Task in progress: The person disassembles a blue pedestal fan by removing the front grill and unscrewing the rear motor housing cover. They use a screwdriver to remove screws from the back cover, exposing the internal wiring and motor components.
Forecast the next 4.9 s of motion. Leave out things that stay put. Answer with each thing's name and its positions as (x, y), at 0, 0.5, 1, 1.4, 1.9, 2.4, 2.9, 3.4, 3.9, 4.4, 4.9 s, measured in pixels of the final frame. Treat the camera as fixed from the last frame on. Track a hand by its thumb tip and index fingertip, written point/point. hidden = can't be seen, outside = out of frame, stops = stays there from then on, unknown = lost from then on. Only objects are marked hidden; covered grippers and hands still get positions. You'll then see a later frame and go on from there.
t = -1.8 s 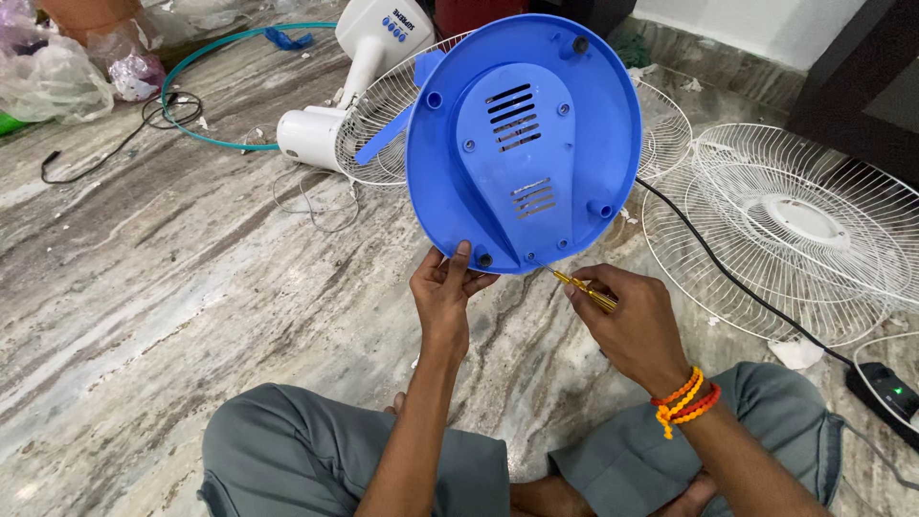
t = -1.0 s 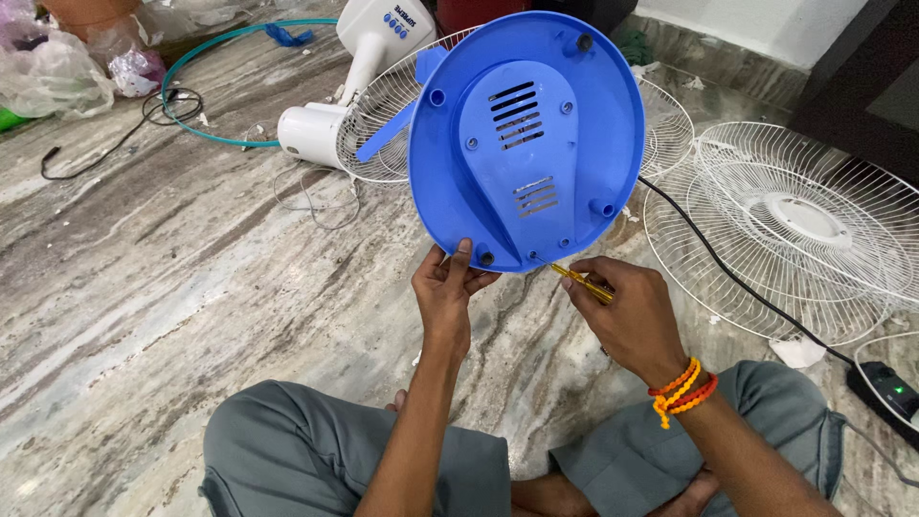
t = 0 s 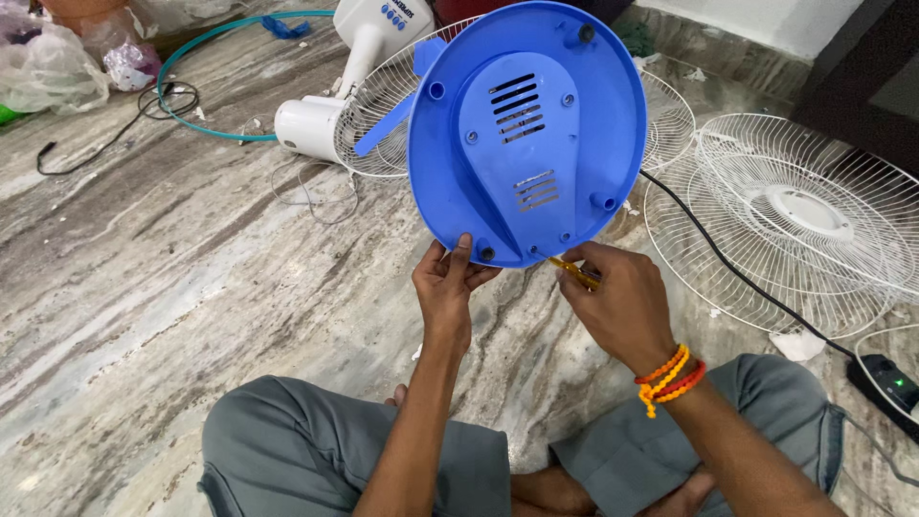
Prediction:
right hand: (563, 273)/(569, 259) (558, 259)/(574, 281) (556, 265)/(571, 276) (554, 275)/(572, 283) (564, 257)/(573, 281) (561, 268)/(582, 286) (583, 288)/(583, 281) (576, 266)/(586, 284) (567, 276)/(580, 274) (587, 285)/(587, 279) (576, 266)/(589, 271)

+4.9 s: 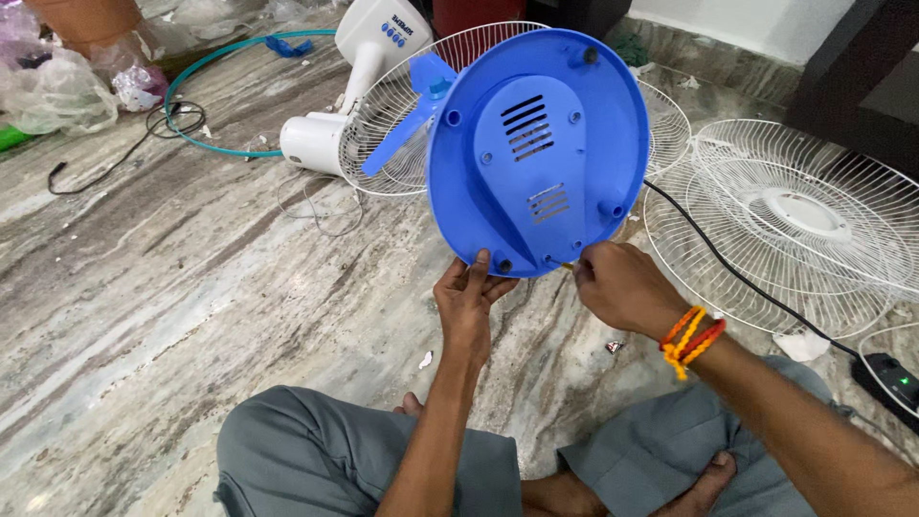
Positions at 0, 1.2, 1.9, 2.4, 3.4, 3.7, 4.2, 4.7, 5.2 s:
yellow-handled screwdriver: (573, 267) (567, 271) (578, 271) (572, 275) (576, 272) (576, 277) (572, 275) (586, 275) (587, 280)
right hand: (581, 273)/(593, 277) (592, 293)/(577, 277) (583, 272)/(581, 288) (573, 281)/(582, 295) (579, 274)/(595, 286) (586, 283)/(580, 293) (576, 285)/(586, 299) (576, 283)/(579, 278) (585, 269)/(572, 287)

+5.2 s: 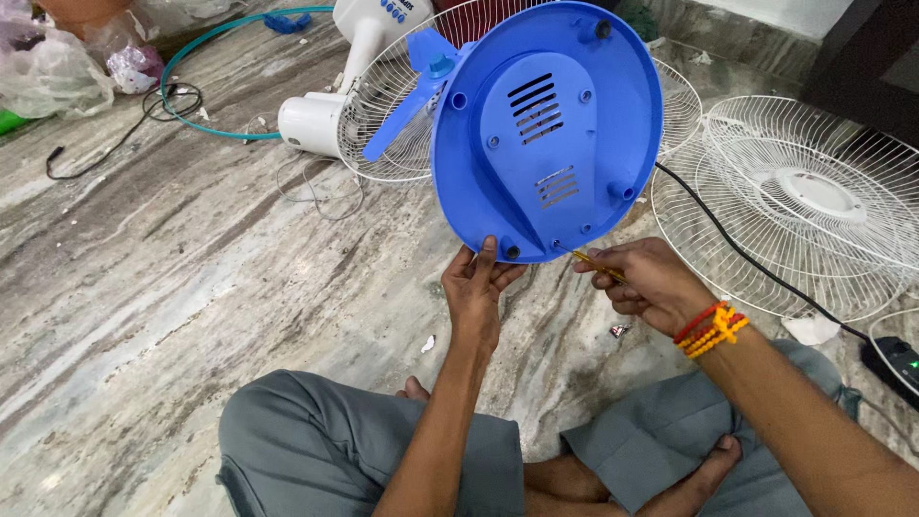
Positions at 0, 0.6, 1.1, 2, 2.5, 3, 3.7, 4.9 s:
yellow-handled screwdriver: (593, 263) (576, 255) (582, 258) (576, 255) (580, 255) (585, 263) (579, 257) (588, 266)
right hand: (591, 251)/(578, 270) (584, 269)/(590, 275) (586, 263)/(591, 269) (592, 276)/(580, 263) (584, 260)/(582, 269) (591, 259)/(573, 273) (585, 271)/(590, 278) (589, 258)/(574, 276)

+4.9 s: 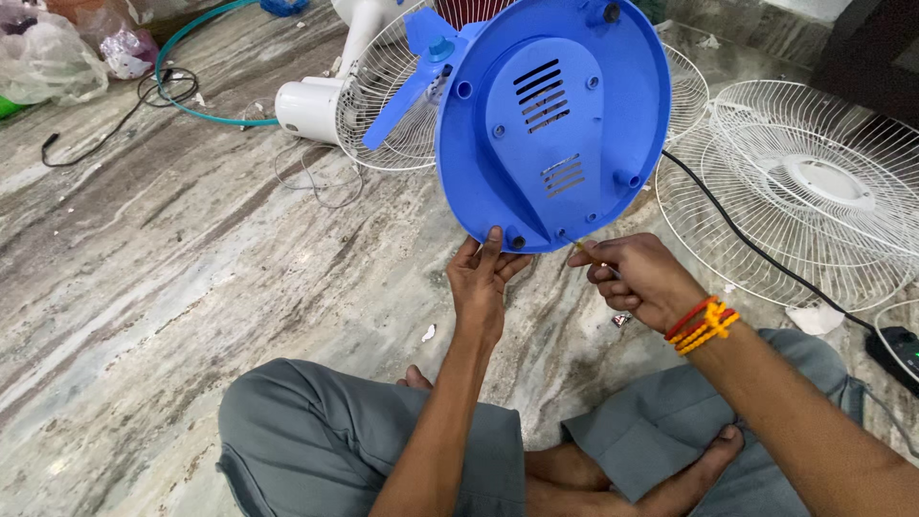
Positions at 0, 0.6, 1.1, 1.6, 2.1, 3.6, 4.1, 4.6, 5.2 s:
right hand: (593, 246)/(577, 264) (593, 255)/(579, 261) (599, 259)/(582, 271) (598, 253)/(582, 270) (597, 237)/(583, 258) (600, 255)/(581, 263) (589, 260)/(592, 267) (585, 272)/(596, 262) (590, 263)/(589, 266)

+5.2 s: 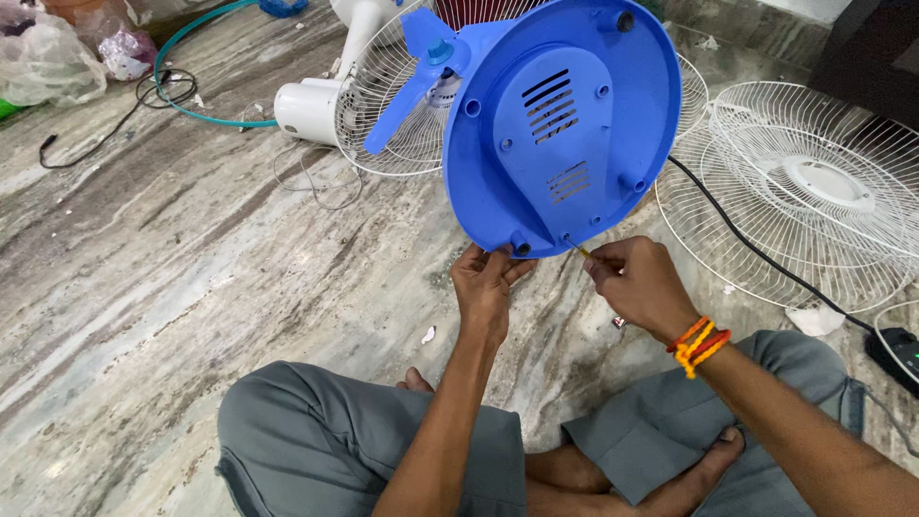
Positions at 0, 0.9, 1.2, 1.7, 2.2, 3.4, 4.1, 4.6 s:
right hand: (593, 264)/(592, 267) (603, 264)/(596, 261) (607, 264)/(599, 251) (595, 268)/(589, 249) (596, 258)/(604, 260) (597, 253)/(600, 255) (601, 255)/(612, 270) (597, 260)/(597, 253)

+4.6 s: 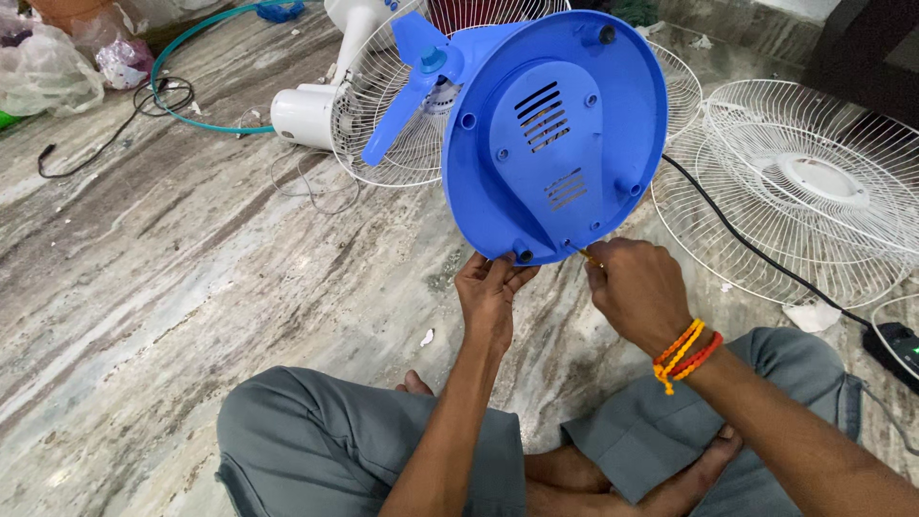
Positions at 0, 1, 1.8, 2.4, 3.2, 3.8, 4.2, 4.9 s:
right hand: (593, 266)/(593, 259) (592, 262)/(616, 277) (595, 260)/(606, 267) (592, 263)/(607, 260) (596, 263)/(608, 267) (596, 263)/(598, 254) (598, 261)/(609, 275) (598, 264)/(609, 268)

